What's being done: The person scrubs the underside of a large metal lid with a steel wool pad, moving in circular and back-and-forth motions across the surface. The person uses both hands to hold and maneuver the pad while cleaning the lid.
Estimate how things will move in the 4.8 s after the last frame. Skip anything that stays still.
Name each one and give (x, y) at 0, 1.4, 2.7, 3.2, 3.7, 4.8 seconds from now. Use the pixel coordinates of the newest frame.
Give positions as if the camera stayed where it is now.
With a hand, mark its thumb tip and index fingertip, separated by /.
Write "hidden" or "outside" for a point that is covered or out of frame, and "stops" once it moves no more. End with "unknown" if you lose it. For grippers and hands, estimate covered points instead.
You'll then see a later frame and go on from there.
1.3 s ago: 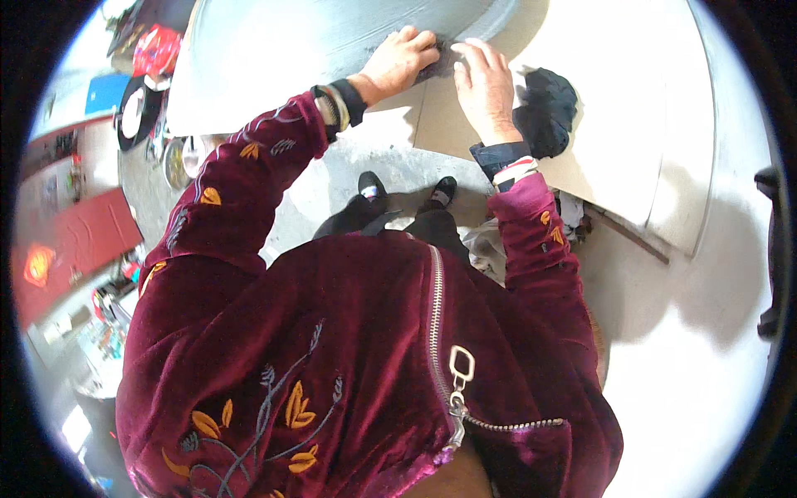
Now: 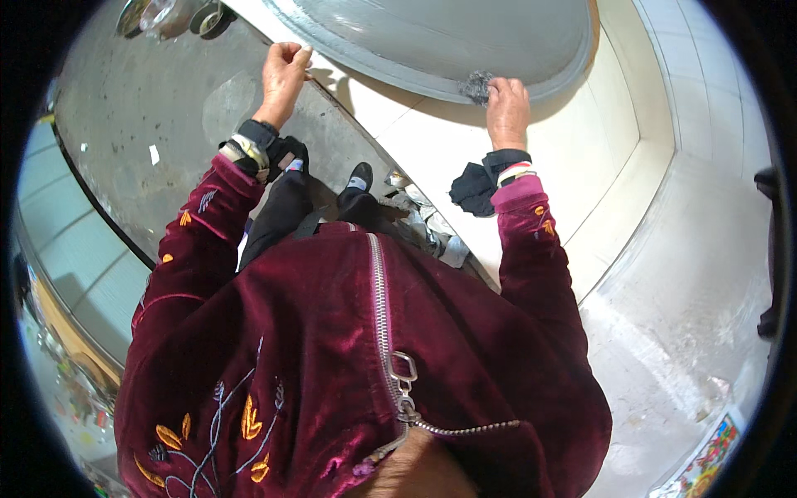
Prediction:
steel wool pad: (477, 87) (280, 11) (293, 82) (478, 63) (528, 17) (528, 14)
left hand: (312, 47)/(306, 47) (197, 75)/(213, 74) (194, 55)/(199, 60) (186, 57)/(187, 60) (172, 67)/(175, 65) (172, 67)/(175, 63)
right hand: (483, 87)/(488, 85) (284, 16)/(278, 9) (292, 93)/(290, 84) (481, 68)/(483, 61) (534, 23)/(536, 17) (530, 22)/(528, 15)

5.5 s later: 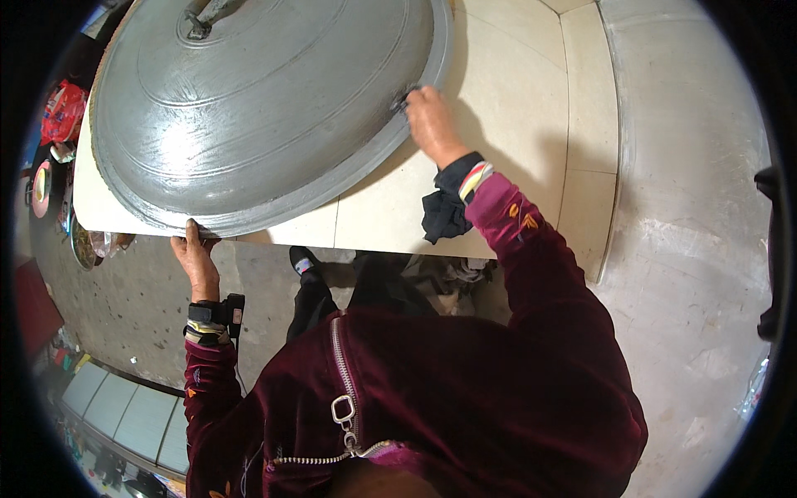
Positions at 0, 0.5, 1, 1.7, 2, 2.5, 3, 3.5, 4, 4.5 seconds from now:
steel wool pad: (406, 100) (433, 10) (422, 44) (402, 111) (442, 41) (440, 48) (437, 55) (301, 193) (221, 179) (197, 135)
left hand: (189, 221)/(186, 219) (183, 233)/(182, 230) (181, 238)/(183, 237) (193, 217)/(195, 222) (189, 222)/(191, 223) (184, 235)/(187, 235) (192, 219)/(193, 220) (205, 208)/(209, 211) (209, 219)/(221, 215) (200, 231)/(209, 228)
right hand: (411, 105)/(412, 104) (438, 4)/(436, 4) outside (410, 116)/(408, 110) (442, 40)/(441, 38) outside (438, 60)/(438, 54) (310, 198)/(310, 197) (230, 177)/(229, 178) (193, 130)/(196, 128)

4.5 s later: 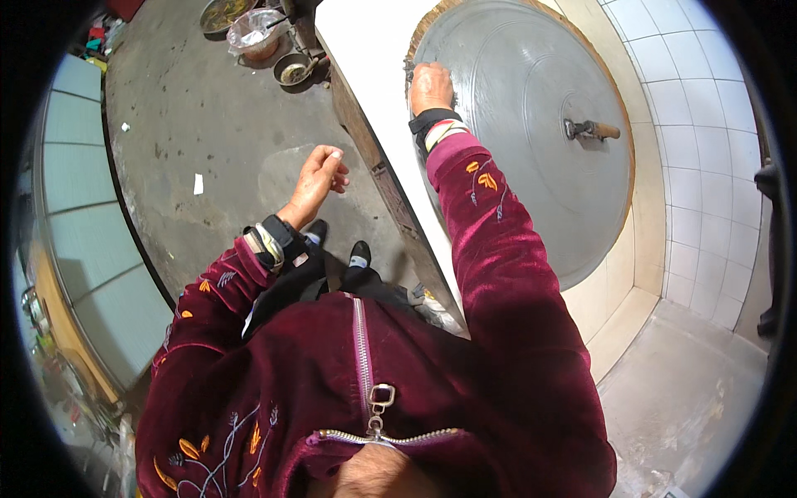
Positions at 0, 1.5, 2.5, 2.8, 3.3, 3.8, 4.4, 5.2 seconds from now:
steel wool pad: (416, 82) hidden (533, 232) (564, 166) (623, 105) (576, 148) (570, 141) (567, 134)
left hand: (339, 152)/(343, 157) (381, 119)/(383, 121) (502, 218)/(526, 216) (543, 129)/(557, 141) (617, 89)/(616, 94) (551, 115)/(570, 125) (556, 120)/(567, 119) (551, 113)/(563, 111)
right hand: (420, 76)/(421, 77) (617, 76)/(615, 78) (501, 227)/(525, 216) (523, 267)/(553, 263) (528, 282)/(551, 277) (529, 279)/(551, 273) (524, 221)/(558, 215) (529, 265)/(559, 259)

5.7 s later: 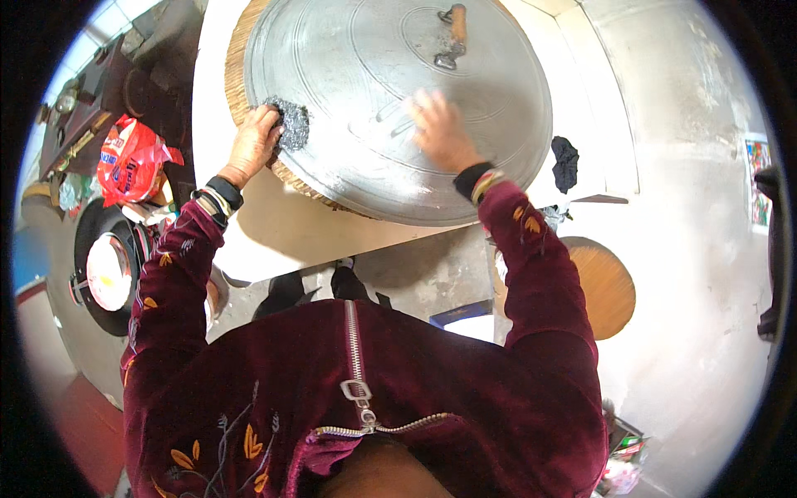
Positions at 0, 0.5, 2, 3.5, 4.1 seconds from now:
steel wool pad: (288, 123) (288, 124) (278, 124) (278, 106) (278, 106)
left hand: (279, 129)/(278, 119) (281, 131)/(279, 119) (262, 126)/(266, 113) (374, 176)/(401, 157) (396, 204)/(425, 187)
right hand: (405, 133)/(401, 103) (420, 122)/(420, 89) (426, 191)/(438, 164) (455, 178)/(481, 164) (483, 173)/(504, 162)

